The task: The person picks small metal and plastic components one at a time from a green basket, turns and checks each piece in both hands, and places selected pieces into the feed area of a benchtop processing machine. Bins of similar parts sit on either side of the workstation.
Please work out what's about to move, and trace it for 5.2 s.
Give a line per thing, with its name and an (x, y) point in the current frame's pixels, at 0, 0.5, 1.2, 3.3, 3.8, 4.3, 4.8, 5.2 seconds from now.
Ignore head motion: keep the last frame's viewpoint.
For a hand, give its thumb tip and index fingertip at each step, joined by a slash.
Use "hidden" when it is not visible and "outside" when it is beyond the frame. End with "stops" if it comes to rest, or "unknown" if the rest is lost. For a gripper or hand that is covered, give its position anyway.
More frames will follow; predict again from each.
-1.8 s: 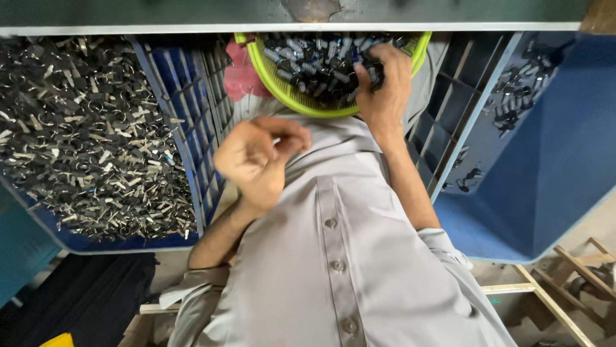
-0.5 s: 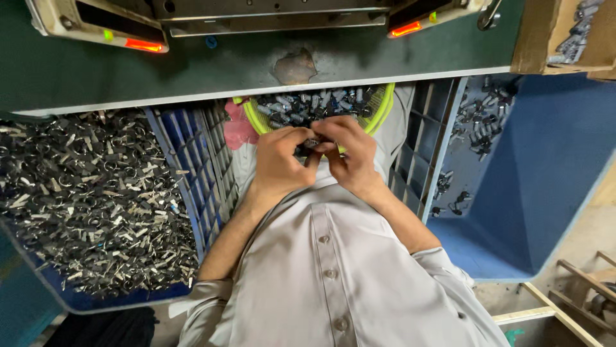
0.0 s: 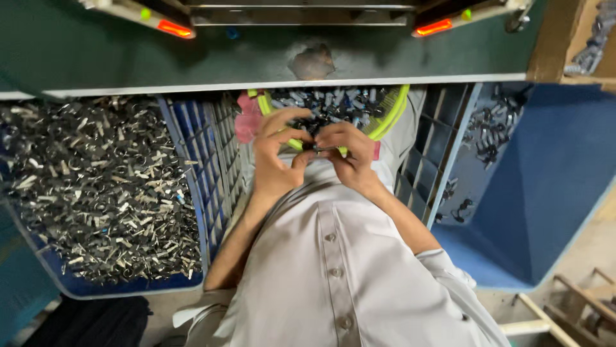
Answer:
small metal lock cylinder: (320, 148) (332, 127) outside hidden hidden hidden hidden hidden
small metal lock cylinder: hidden hidden hidden hidden (320, 135) (327, 124) (344, 54) outside
black-headed key: hidden hidden hidden hidden (309, 143) (298, 134) (288, 124) (293, 136)
left hand: (314, 155)/(308, 142) (306, 157)/(314, 146) (291, 132)/(304, 139) (338, 95)/(332, 86) (310, 132)/(306, 110) (311, 134)/(312, 131) (293, 128)/(289, 123) (296, 126)/(306, 131)
right hand: (322, 149)/(320, 140) (331, 129)/(343, 117) outside outside (312, 145)/(316, 125) (330, 126)/(344, 116) (349, 44)/(369, 34) outside

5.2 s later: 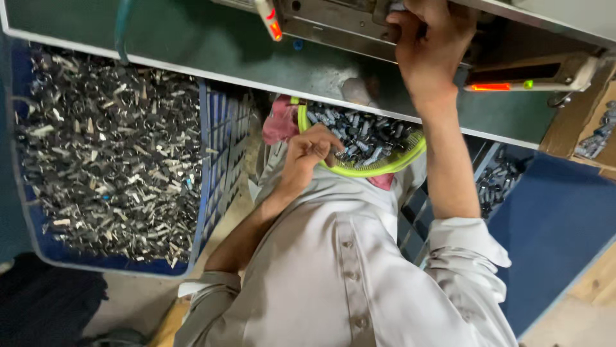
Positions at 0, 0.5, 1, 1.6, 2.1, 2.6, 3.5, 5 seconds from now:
small metal lock cylinder: (397, 8) (368, 87) (350, 138) (352, 137) hidden hidden hidden hidden
black-headed key: (327, 151) (326, 148) (327, 138) (331, 146) hidden hidden hidden hidden
left hand: (332, 143)/(341, 149) (350, 152)/(346, 153) (342, 134)/(339, 126) (325, 159)/(334, 148) (298, 145)/(309, 142) (366, 122)/(365, 117) (340, 152)/(339, 139) (340, 156)/(336, 147)
right hand: (404, 5)/(404, 3) (425, 3)/outside (356, 140)/(352, 131) (348, 140)/(362, 134) unknown

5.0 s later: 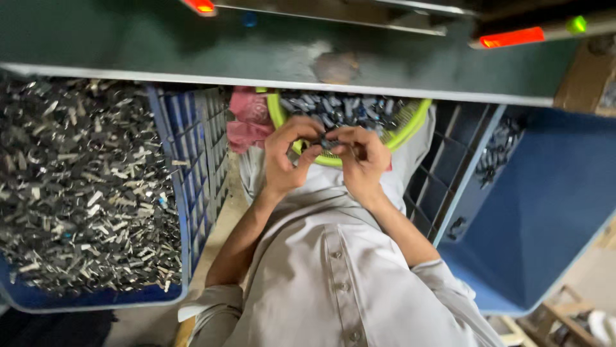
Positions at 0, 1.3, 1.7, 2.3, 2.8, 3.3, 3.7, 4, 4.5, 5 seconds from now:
green plastic basket: (346, 116) (346, 116) (346, 116) (346, 116) (348, 119) (332, 123) (339, 117) stops
pink patterned cloth: (248, 121) (248, 121) (266, 135) (336, 170) (358, 167) stops
black-headed key: (310, 145) (255, 170) hidden hidden hidden hidden hidden hidden hidden hidden
black-headed key: hidden hidden hidden hidden hidden hidden (331, 151) (330, 155) (290, 170) (279, 157)
left hand: (323, 146)/(316, 136) (266, 158)/(262, 150) (276, 169)/(283, 169) (272, 172)/(283, 174) (294, 123)/(275, 93) (262, 129)/(243, 102) (355, 152)/(347, 140) (347, 152)/(342, 147) (305, 165)/(297, 158) (287, 160)/(282, 153)

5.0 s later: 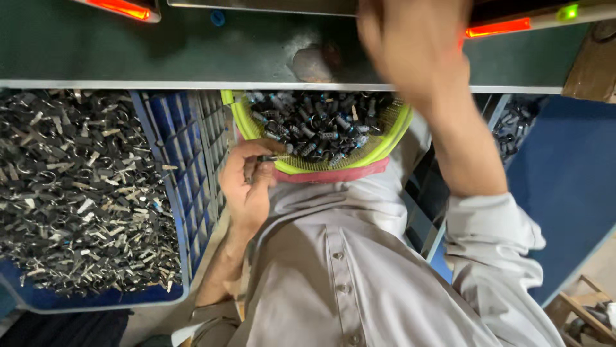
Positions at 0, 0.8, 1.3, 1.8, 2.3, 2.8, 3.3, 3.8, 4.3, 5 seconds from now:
black-headed key: (264, 159) (313, 147) hidden hidden hidden hidden hidden hidden hidden hidden
small metal lock cylinder: hidden hidden hidden hidden (352, 139) (345, 138) (339, 138) (379, 49) (358, 96) (336, 143)
black-headed key: hidden hidden hidden hidden (324, 148) (316, 148) (309, 147) (280, 141) (283, 159) (303, 148)
left hand: (271, 163)/(268, 154) (308, 144)/(313, 134) (283, 161)/(283, 142) (351, 149)/(352, 138) (336, 161)/(339, 134) (338, 150)/(329, 140) (328, 143)/(322, 137) (286, 141)/(290, 134) (297, 164)/(304, 165) (320, 149)/(315, 142)
right hand: (363, 8)/(364, 16) (331, 136)/(352, 125) unknown

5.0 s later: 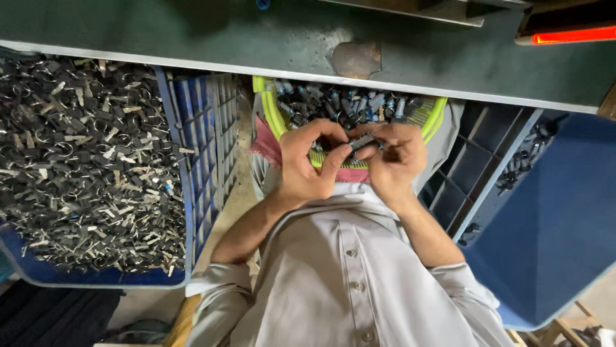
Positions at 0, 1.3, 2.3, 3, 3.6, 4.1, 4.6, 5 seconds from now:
small metal lock cylinder: (362, 143) (351, 163) (350, 180) (352, 179) (349, 163) hidden hidden hidden
left hand: (346, 147)/(342, 139) (338, 156)/(344, 153) (334, 178)/(356, 165) (344, 176)/(359, 167) (344, 155)/(354, 150) (339, 142)/(356, 125) (333, 136)/(339, 133) (240, 147)/(243, 150)
right hand: (363, 143)/(387, 134) (348, 165)/(370, 154) (349, 178)/(334, 166) (347, 169)/(346, 170) (350, 162)/(336, 145) unknown

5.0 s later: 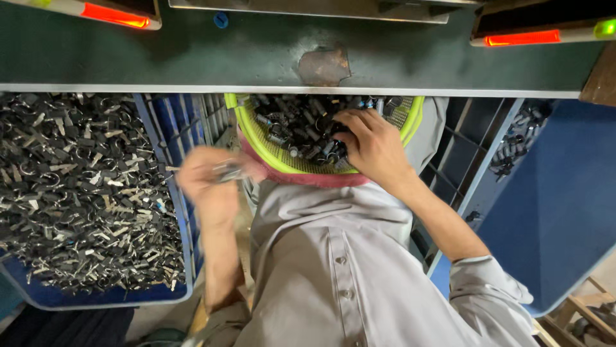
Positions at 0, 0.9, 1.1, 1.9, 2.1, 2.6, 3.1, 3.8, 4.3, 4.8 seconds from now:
small metal lock cylinder: (229, 173) (338, 151) (339, 153) (371, 114) (356, 134) (414, 132) hidden hidden hidden hidden
black-headed key: hidden (307, 156) (311, 159) (277, 155) (294, 158) (278, 171) (308, 161) hidden hidden hidden
left hand: (219, 163)/(222, 165) (322, 152)/(315, 149) (325, 160)/(318, 153) (283, 156)/(279, 148) (305, 179)/(295, 160) (304, 165)/(298, 144) (322, 162)/(320, 151) (324, 164)/(321, 150) (315, 166)/(311, 150) (356, 140)/(356, 118)
right hand: (338, 133)/(337, 115) (350, 150)/(361, 138) (350, 152)/(362, 147) (365, 126)/(379, 98) (349, 144)/(364, 125) (431, 130)/(441, 130) (477, 153)/(497, 133) (348, 133)/(369, 123) unknown

